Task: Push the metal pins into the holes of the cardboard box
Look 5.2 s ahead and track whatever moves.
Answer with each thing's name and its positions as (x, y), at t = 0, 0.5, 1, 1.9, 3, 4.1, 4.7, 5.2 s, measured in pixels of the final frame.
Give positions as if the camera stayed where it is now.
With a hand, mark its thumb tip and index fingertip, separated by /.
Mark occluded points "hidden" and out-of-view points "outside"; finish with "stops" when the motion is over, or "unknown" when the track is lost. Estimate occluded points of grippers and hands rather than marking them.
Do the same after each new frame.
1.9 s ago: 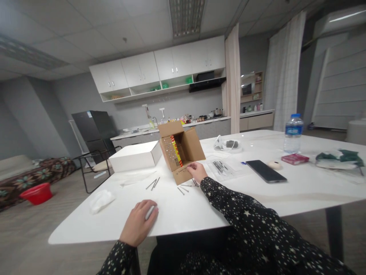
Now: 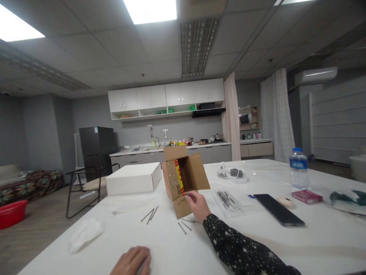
metal pin: (186, 225) (186, 225) (186, 225) (186, 225) (186, 225) (187, 222) (184, 201) (185, 199)
right hand: (186, 195)/(184, 195) (187, 197)/(185, 196) (186, 200)/(183, 198) (184, 203)/(180, 201) (187, 212)/(187, 213) (188, 218)/(188, 215) (187, 204)/(186, 203) (190, 198)/(188, 198)

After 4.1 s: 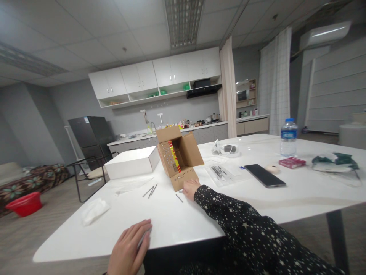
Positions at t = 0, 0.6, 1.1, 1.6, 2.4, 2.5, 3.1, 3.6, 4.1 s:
metal pin: (183, 194) (179, 178) (180, 176) (181, 175) (179, 176) (179, 176) (179, 177) (178, 179) hidden
right hand: (184, 191)/(184, 189) (182, 179)/(182, 179) (184, 174)/(183, 174) (184, 174)/(182, 173) (182, 176)/(178, 175) (182, 176)/(179, 175) (183, 178)/(181, 177) (182, 182)/(179, 181) (182, 182)/(178, 180)

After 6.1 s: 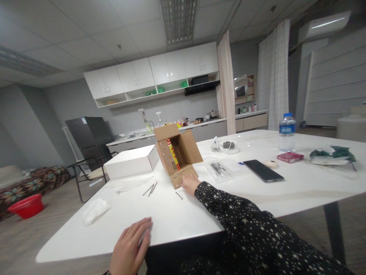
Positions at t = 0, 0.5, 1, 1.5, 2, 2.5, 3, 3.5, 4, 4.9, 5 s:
metal pin: (181, 186) (179, 175) (179, 173) (179, 174) (178, 175) (178, 175) (178, 176) (179, 176) hidden hidden hidden
right hand: (183, 185)/(182, 184) (183, 176)/(181, 175) (183, 172)/(182, 172) (182, 173)/(179, 172) (182, 174)/(180, 173) (183, 174)/(182, 173) (182, 175)/(181, 175) (182, 177)/(179, 176) (180, 184)/(178, 186) (180, 193)/(181, 192) (180, 192)/(181, 192)

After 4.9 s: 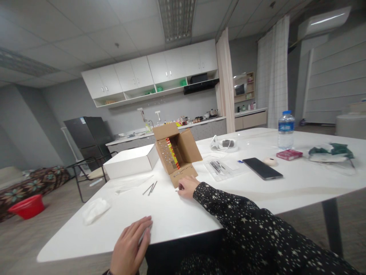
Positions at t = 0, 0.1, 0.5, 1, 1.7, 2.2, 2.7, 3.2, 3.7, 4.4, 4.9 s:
metal pin: (178, 192) (178, 192) (179, 191) (178, 191) (178, 182) (178, 176) (179, 173) stops
right hand: (180, 192)/(181, 191) (180, 191)/(181, 190) (179, 189)/(180, 188) (180, 190)/(179, 187) (178, 184)/(178, 183) (179, 178)/(178, 178) (182, 174)/(179, 173) stops

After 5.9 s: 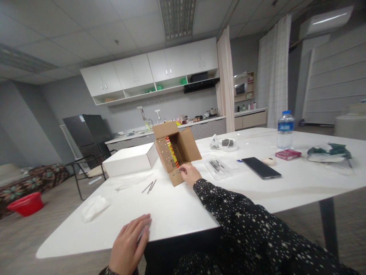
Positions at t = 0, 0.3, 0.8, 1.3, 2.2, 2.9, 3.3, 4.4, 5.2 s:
metal pin: hidden hidden hidden hidden (189, 183) (190, 184) (190, 183) (181, 172) (179, 170)
right hand: (182, 171)/(179, 171) (183, 171)/(179, 171) (184, 174)/(178, 171) (184, 177)/(179, 173) (190, 183)/(191, 181) (191, 182)/(193, 180) (192, 183)/(193, 179) (186, 172)/(186, 172) (183, 168)/(181, 167)

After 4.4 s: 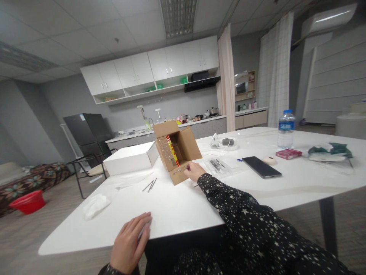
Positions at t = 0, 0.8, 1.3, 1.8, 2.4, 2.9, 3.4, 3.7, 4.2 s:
right hand: (187, 171)/(187, 170) (184, 167)/(181, 166) (184, 167)/(182, 166) (184, 167)/(182, 167) (184, 164)/(183, 163) stops

